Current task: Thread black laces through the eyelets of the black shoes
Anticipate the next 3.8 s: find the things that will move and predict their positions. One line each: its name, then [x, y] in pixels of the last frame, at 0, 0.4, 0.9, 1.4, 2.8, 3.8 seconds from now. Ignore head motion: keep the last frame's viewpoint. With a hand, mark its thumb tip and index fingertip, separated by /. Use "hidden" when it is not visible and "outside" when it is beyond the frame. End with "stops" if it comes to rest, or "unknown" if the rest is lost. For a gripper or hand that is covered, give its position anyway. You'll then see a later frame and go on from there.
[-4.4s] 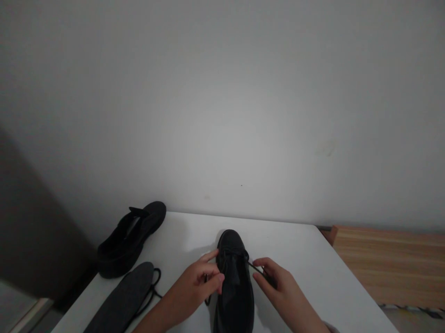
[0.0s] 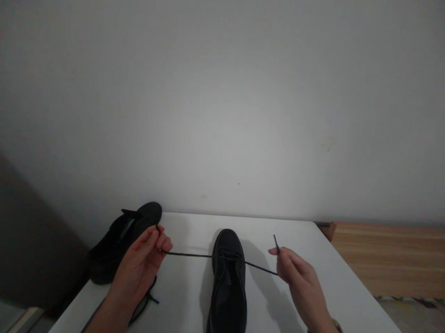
black shoelace: [229, 259] [229, 260] [231, 262] [231, 261] [237, 261] [230, 259]
left hand: [158, 232]/[161, 232] [206, 264]/[209, 269] [211, 263]/[214, 266] [213, 262]/[217, 263] [221, 272]/[229, 273] [221, 266]/[227, 271]
right hand: [280, 252]/[271, 255] [255, 267]/[252, 269] [253, 268]/[249, 273] [253, 266]/[248, 271] [254, 270]/[246, 275] [236, 266]/[230, 265]

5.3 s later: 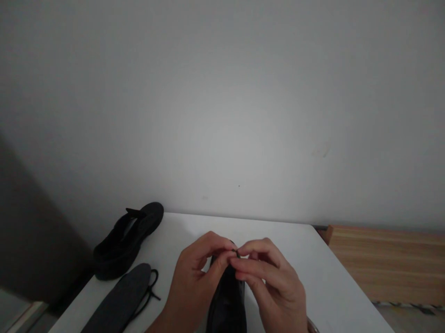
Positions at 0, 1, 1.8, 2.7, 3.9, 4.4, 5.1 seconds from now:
black leather shoe: [227, 292] [227, 292] [227, 292] [227, 292] [228, 295] [234, 271] [234, 271]
black shoelace: [236, 257] [235, 272] [229, 276] [229, 279] [228, 275] [235, 278] [233, 258]
left hand: [231, 253]/[236, 257] [221, 250]/[224, 246] [209, 268]/[211, 277] [213, 285]/[215, 293] [215, 289]/[228, 286] [223, 264]/[222, 275] [233, 258]/[235, 255]
right hand: [239, 268]/[228, 265] [251, 259]/[247, 268] [251, 284]/[245, 285] [252, 289]/[243, 293] [241, 299]/[226, 289] [258, 266]/[248, 273] [233, 256]/[234, 259]

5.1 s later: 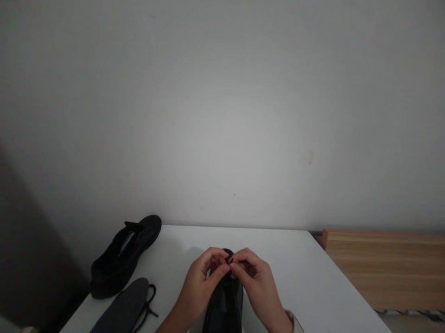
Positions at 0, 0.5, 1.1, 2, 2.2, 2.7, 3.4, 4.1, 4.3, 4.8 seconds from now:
black shoelace: [229, 265] [235, 258] [236, 265] [234, 267] [234, 271] [233, 266] [232, 267] [233, 269] stops
left hand: [229, 265]/[231, 262] [234, 259]/[236, 266] [233, 270]/[234, 282] [233, 269]/[234, 282] [232, 276]/[234, 274] [224, 273]/[236, 275] [230, 271]/[229, 272] [222, 268]/[224, 275] [227, 267]/[225, 274] [235, 283]/[234, 285]
right hand: [228, 262]/[230, 265] [239, 247]/[237, 246] [234, 264]/[231, 261] [242, 269]/[239, 272] [247, 276]/[241, 291] [238, 266]/[229, 262] [240, 262]/[236, 265] [240, 274]/[239, 265] [239, 270]/[241, 268] [236, 272]/[235, 279]

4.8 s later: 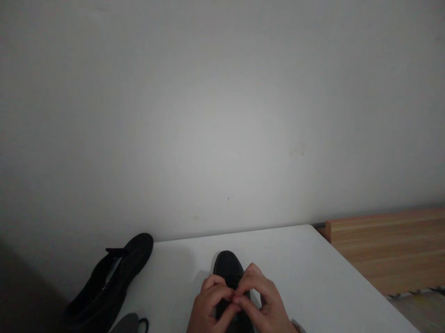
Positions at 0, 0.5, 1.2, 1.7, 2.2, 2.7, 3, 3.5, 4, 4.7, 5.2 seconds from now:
black leather shoe: [233, 298] [233, 298] [233, 298] [233, 298] [233, 298] [233, 298] [233, 298] [233, 298] [233, 298] [232, 301] [274, 294]
black shoelace: [232, 290] [231, 292] [231, 296] [231, 295] [232, 289] [231, 288] [233, 292] [232, 292] [232, 293] [233, 294] [271, 276]
left hand: [238, 303]/[237, 306] [228, 296]/[227, 302] [224, 302]/[226, 308] [225, 298]/[230, 295] [226, 297]/[233, 298] [226, 295]/[232, 296] [225, 297]/[230, 299] [224, 297]/[224, 300] [222, 297]/[219, 305] [214, 285]/[218, 284] [219, 295]/[225, 296]
right hand: [236, 294]/[236, 303] [235, 297]/[236, 303] [236, 295]/[234, 298] [236, 300]/[235, 302] [237, 288]/[236, 293] [236, 289]/[233, 297] [238, 292]/[236, 297] [243, 290]/[242, 294] [243, 289]/[243, 293] [246, 331]/[243, 281] [288, 286]/[279, 271]

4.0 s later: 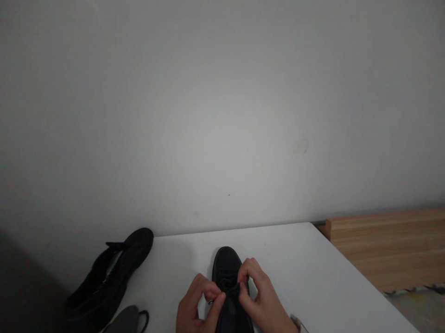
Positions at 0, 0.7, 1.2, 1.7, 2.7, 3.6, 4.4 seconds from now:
black leather shoe: [232, 294] [230, 295] [271, 289] [325, 255] [328, 257] stops
black shoelace: [231, 288] [231, 289] [270, 272] [326, 241] stops
black leather shoe: [109, 280] [109, 280] [109, 280] [109, 280] [109, 280] [128, 284] [215, 298]
left hand: [221, 292]/[218, 299] [213, 280]/[217, 278] [218, 289]/[224, 291] [222, 294]/[228, 301] [222, 285]/[229, 285] [123, 286]/[126, 281] outside/[228, 329]
right hand: [242, 284]/[241, 287] [244, 325]/[242, 276] [287, 282]/[277, 267] [337, 243]/[330, 237] [278, 259]/[274, 255] [275, 266]/[270, 267] [276, 267]/[271, 267]

